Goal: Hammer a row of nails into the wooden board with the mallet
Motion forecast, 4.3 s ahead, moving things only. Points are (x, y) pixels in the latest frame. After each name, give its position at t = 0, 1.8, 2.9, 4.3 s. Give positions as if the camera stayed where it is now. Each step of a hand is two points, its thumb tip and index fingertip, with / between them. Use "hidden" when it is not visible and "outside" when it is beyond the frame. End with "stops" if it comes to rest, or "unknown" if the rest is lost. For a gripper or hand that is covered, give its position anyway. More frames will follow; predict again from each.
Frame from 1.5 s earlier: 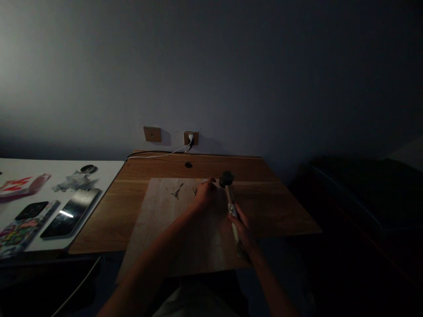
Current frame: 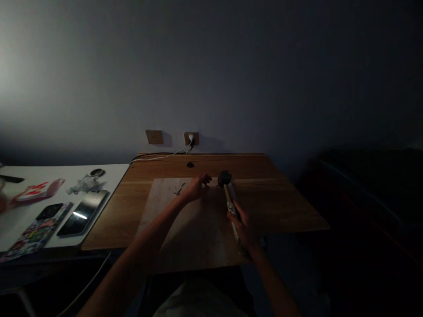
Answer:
rubber mallet with wooden handle: (230, 202) (230, 203) (220, 201) (222, 201)
left hand: (206, 189)/(211, 183) (206, 187)/(211, 186) (204, 187)/(209, 180) (199, 187)/(203, 177)
right hand: (228, 211)/(229, 199) (229, 212)/(228, 200) (220, 211)/(219, 199) (220, 211)/(219, 200)

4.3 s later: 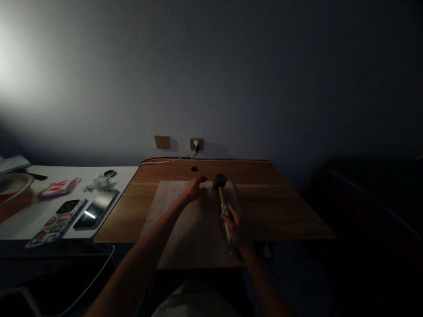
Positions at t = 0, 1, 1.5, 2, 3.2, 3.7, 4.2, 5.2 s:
rubber mallet with wooden handle: (223, 203) (223, 204) (223, 204) (222, 204) (216, 205) stops
left hand: (203, 190)/(207, 181) (202, 191)/(203, 194) (202, 190)/(206, 192) (203, 190)/(207, 190) (203, 192)/(204, 184) (203, 191)/(205, 184) (203, 191)/(204, 184) (192, 193)/(195, 194)
right hand: (222, 212)/(221, 203) (221, 213)/(220, 203) (221, 213)/(220, 203) (220, 214)/(220, 203) (215, 215)/(214, 203) stops

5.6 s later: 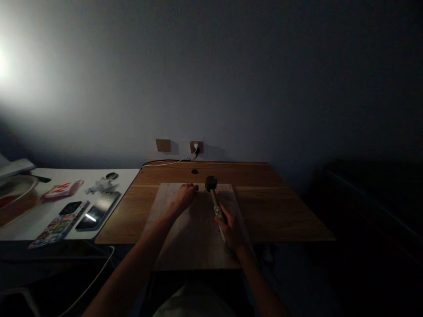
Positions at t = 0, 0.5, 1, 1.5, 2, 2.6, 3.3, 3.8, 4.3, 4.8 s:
rubber mallet with wooden handle: (216, 206) (216, 206) (214, 205) (209, 205) stops
left hand: (194, 193)/(196, 195) (195, 192)/(199, 195) (196, 194)/(202, 186) (196, 193)/(199, 184) stops
right hand: (215, 215)/(216, 204) (215, 216)/(215, 203) (212, 215)/(211, 204) (208, 216)/(209, 203) stops

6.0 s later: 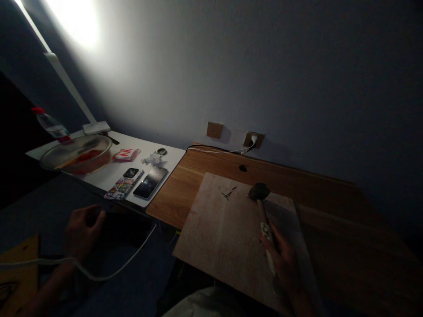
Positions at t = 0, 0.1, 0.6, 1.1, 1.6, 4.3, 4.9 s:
smartphone with colorful patterned case: (124, 183) (124, 183) (120, 182) (152, 218) (182, 228) (120, 182) (120, 182)
left hand: (104, 211)/(105, 200) (119, 194)/(115, 185) (125, 186)/(117, 181) (135, 221)/(146, 196) (172, 230)/(179, 196) (235, 251)/(242, 248) (232, 188)/(238, 186)

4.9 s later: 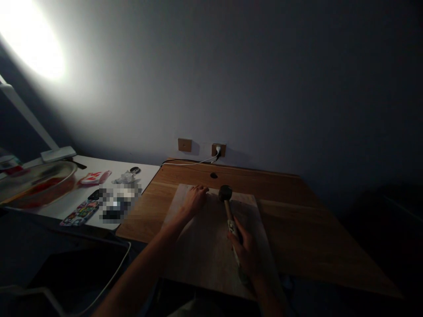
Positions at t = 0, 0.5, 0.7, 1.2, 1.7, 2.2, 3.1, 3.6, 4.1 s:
rubber mallet with wooden handle: (230, 218) (231, 219) (230, 219) (230, 219) (230, 219) (225, 218) (217, 216) (217, 215) hidden
left hand: (204, 196)/(209, 193) (207, 198)/(211, 197) (207, 198)/(212, 195) (206, 197)/(211, 196) (207, 198)/(211, 197) (205, 198)/(211, 191) (206, 197)/(210, 188) (198, 194)/(200, 190) (197, 201)/(201, 199)

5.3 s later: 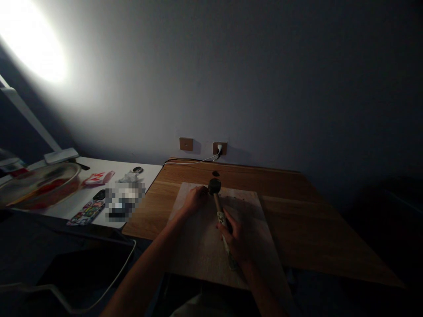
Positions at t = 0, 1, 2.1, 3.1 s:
left hand: (205, 196)/(208, 195) (204, 195)/(208, 187) (196, 199)/(200, 200) (199, 195)/(203, 194)

